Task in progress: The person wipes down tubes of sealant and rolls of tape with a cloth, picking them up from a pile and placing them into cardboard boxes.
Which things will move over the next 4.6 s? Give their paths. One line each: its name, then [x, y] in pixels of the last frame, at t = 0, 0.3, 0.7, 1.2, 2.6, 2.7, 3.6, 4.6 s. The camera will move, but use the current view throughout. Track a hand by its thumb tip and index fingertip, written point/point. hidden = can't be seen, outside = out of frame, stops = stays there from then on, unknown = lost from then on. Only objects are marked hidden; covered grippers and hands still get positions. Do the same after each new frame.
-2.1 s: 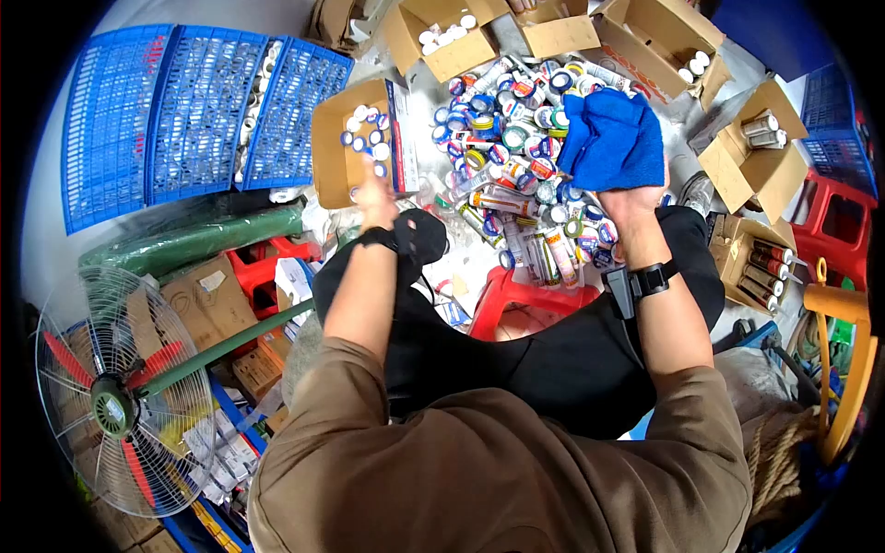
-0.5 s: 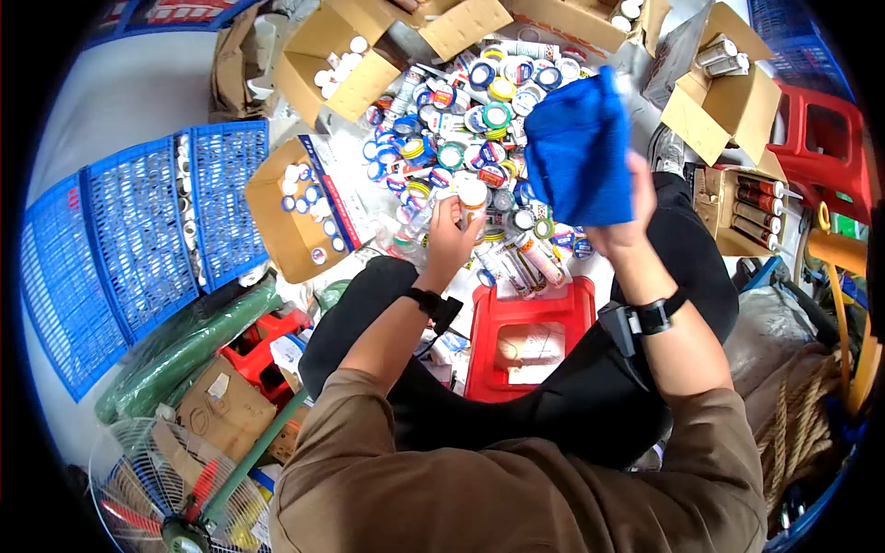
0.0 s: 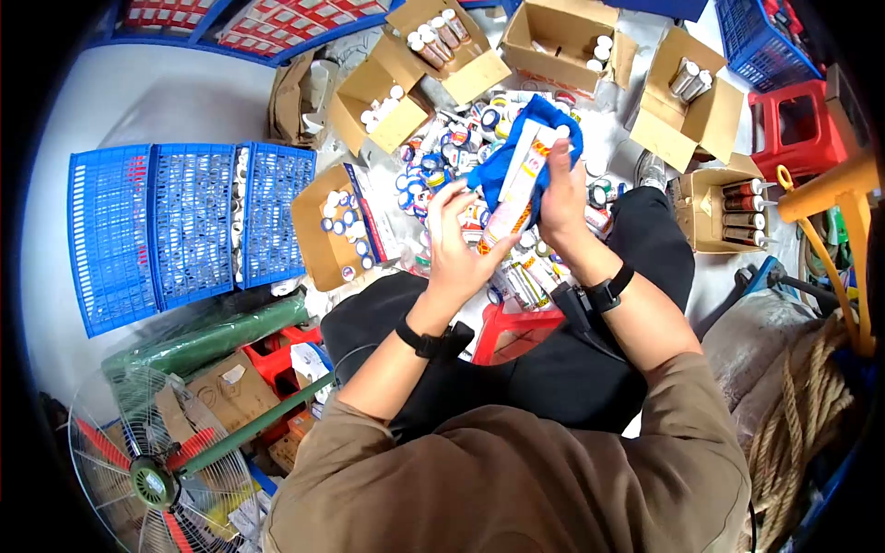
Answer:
blue cloth: [532, 152] [522, 162] [539, 171] [317, 330] [360, 352] [358, 359] [280, 383] [323, 427]
white and orange sealant tube: [519, 184] [472, 357] [358, 458] [201, 501] [210, 484] [209, 487] [268, 486] [217, 455]
left hand: [509, 230]/[472, 190] [466, 255]/[470, 228] [413, 340]/[404, 286] [351, 404]/[337, 316] [263, 351]/[251, 311] [285, 378]/[273, 317] [321, 417]/[342, 363] [230, 357]/[265, 311]
right hand: [561, 135]/[540, 124] [593, 143]/[550, 111] [628, 194]/[562, 105] [283, 355]/[335, 270] [345, 379]/[355, 329] [340, 378]/[352, 340] [262, 393]/[259, 345] [337, 448]/[312, 414]

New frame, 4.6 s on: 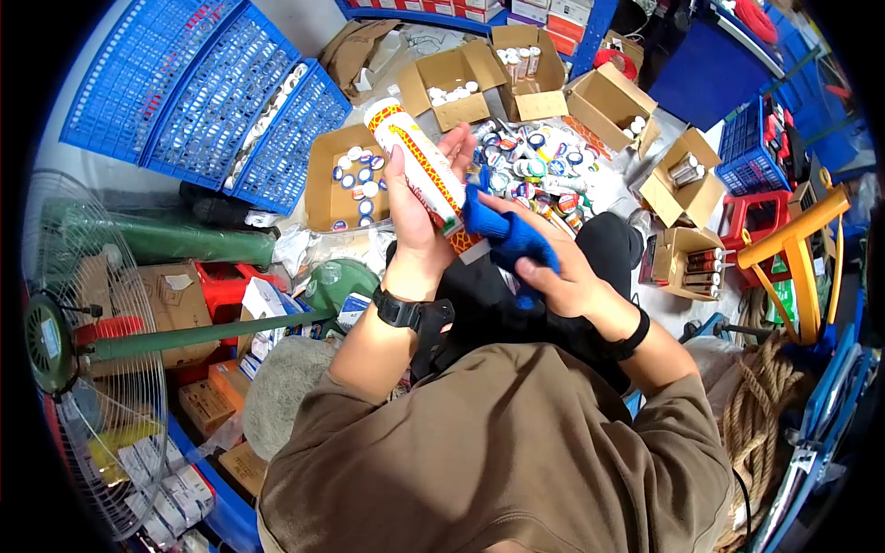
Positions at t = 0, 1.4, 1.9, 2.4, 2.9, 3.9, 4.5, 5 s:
blue cloth: [512, 241] [574, 186] [526, 137] [499, 113] [487, 129] [481, 121] [480, 141] [472, 129]
white and orange sealant tube: [425, 177] [514, 218] [560, 159] [539, 87] [529, 56] [526, 71] hidden hidden
left hand: [388, 143]/[453, 129] [513, 171]/[548, 194] [568, 171]/[572, 171] [502, 128]/[500, 128] [483, 136]/[485, 127] [484, 129]/[485, 121] [483, 150]/[478, 133] [478, 131]/[464, 115]
right hand: [519, 268]/[494, 228] [591, 152]/[624, 131] [571, 141]/[571, 107] [545, 81]/[555, 72] [531, 51]/[547, 47] [522, 63]/[533, 59] [516, 67]/[517, 66] [558, 179]/[560, 173]

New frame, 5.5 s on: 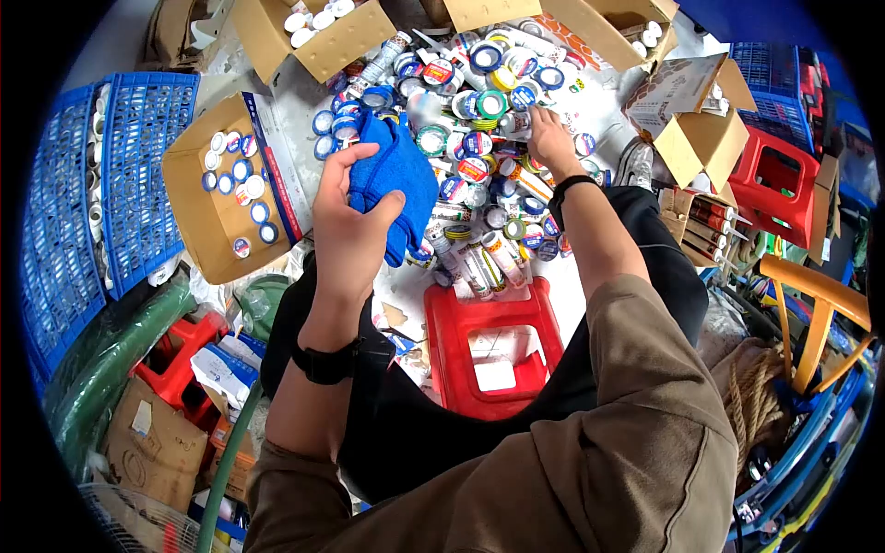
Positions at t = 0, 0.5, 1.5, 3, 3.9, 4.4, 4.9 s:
blue cloth: [393, 182] [385, 170] outside outside outside outside outside
white and brown sealant tube: [519, 124] [552, 160] outside outside outside outside outside
right hand: [536, 129]/[531, 105] [511, 120]/[511, 113] unknown

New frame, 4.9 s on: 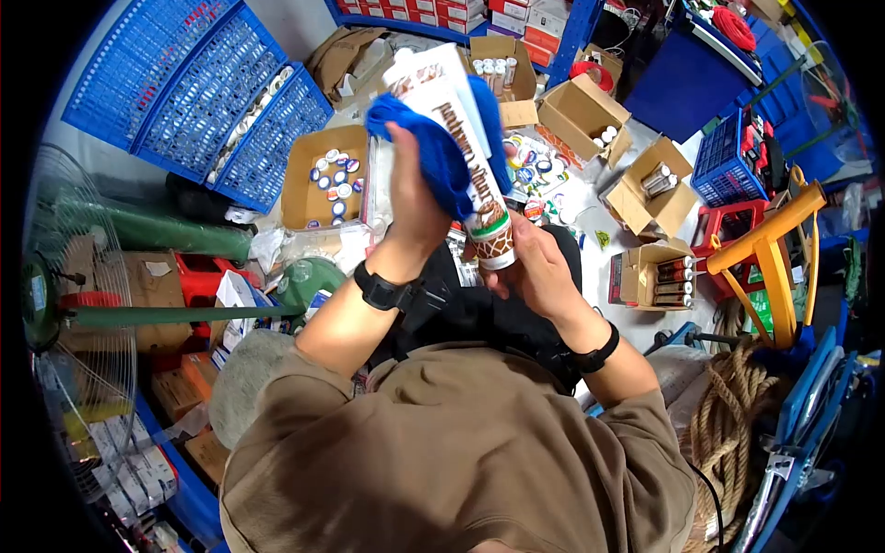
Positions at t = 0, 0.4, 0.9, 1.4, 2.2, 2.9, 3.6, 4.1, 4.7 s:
blue cloth: [436, 152] [433, 160] [378, 115] [432, 220] [525, 198] [542, 172] [547, 186] [499, 188] [570, 167]
white and brown sealant tube: [463, 155] [449, 155] [427, 170] [462, 176] [704, 164] [657, 165] [650, 166] hidden hidden
blue tape roll with red label: hidden hidden hidden hidden hidden [585, 230] [585, 230] [582, 237] [601, 151]
left hand: [376, 121]/[477, 102] [375, 125]/[475, 102] [327, 89]/[412, 67] [453, 235]/[439, 177] [530, 216]/[535, 179] [545, 165]/[536, 168] [543, 177]/[543, 187] [491, 171]/[500, 187] [569, 182]/[580, 176]
right hand: [524, 214]/[476, 222] [523, 195]/[464, 214] [484, 220]/[443, 226] [541, 188]/[539, 143] [739, 163]/[738, 167] [655, 168]/[664, 166] [656, 160]/[662, 157] [581, 240]/[586, 224] [601, 169]/[609, 132]

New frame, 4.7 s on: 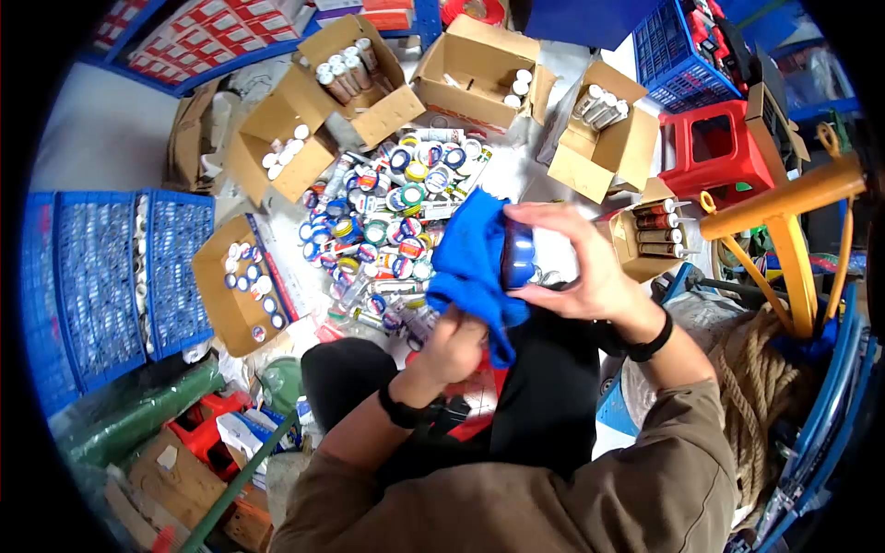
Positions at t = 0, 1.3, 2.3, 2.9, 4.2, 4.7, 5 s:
blue cloth: [474, 270] outside outside [332, 546] [259, 551] [407, 488] [539, 201]
blue tape roll with red label: [519, 254] [406, 384] [423, 286] [420, 286] [247, 299] stops
left hand: [479, 307]/[496, 276] outside [310, 552]/[328, 540] [278, 533]/[273, 503] outside/[206, 514] [379, 512]/[297, 427] [421, 254]/[410, 248]
right hand: [526, 279]/[524, 216] outside outside [326, 530]/[267, 521] outside/[238, 546] [461, 515]/[397, 456] [575, 201]/[543, 171]

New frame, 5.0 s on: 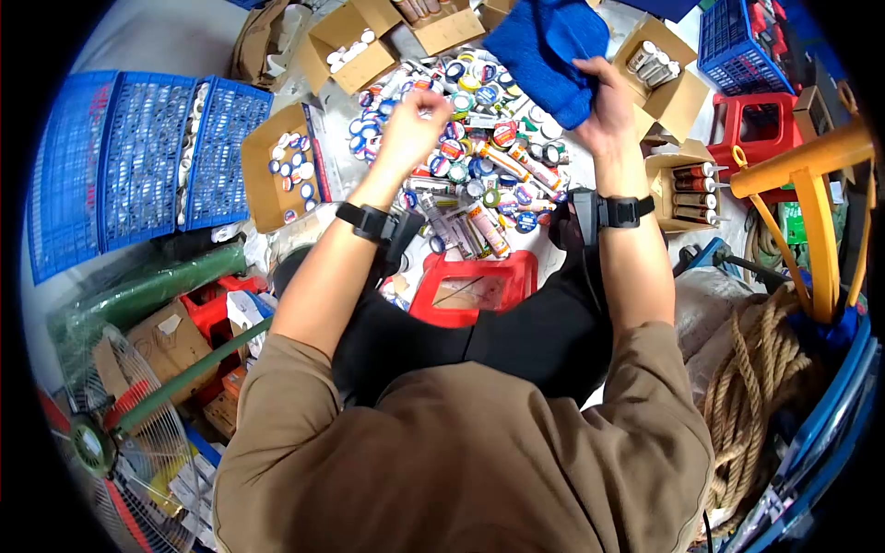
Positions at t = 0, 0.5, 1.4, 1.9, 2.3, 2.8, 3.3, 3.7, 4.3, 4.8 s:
blue cloth: [549, 55] [585, 73] [569, 93] [566, 104] [668, 98] [628, 111] [624, 116] [565, 107] [575, 144] [574, 138]
white and orange sealant tube: [488, 229] [487, 225] [507, 155] [581, 87] [621, 102] [643, 108] [645, 88] [598, 64] [603, 101] [594, 93]
left hand: [449, 104]/[442, 103] [472, 212]/[462, 200] [441, 140]/[441, 139] [526, 135]/[517, 139] [547, 141]/[542, 146] [572, 116]/[576, 132] [548, 105]/[560, 147] [578, 29]/[528, 13] [515, 5]/[519, 10] [518, 14]/[528, 19]
right hand: [579, 56]/[555, 37] [600, 76]/[589, 61] [584, 113]/[570, 89] [604, 102]/[564, 76] [669, 88]/[656, 69] [651, 89]/[618, 78] [593, 108]/[582, 140] [542, 132]/[534, 116] [608, 90]/[546, 89] [573, 126]/[539, 124]

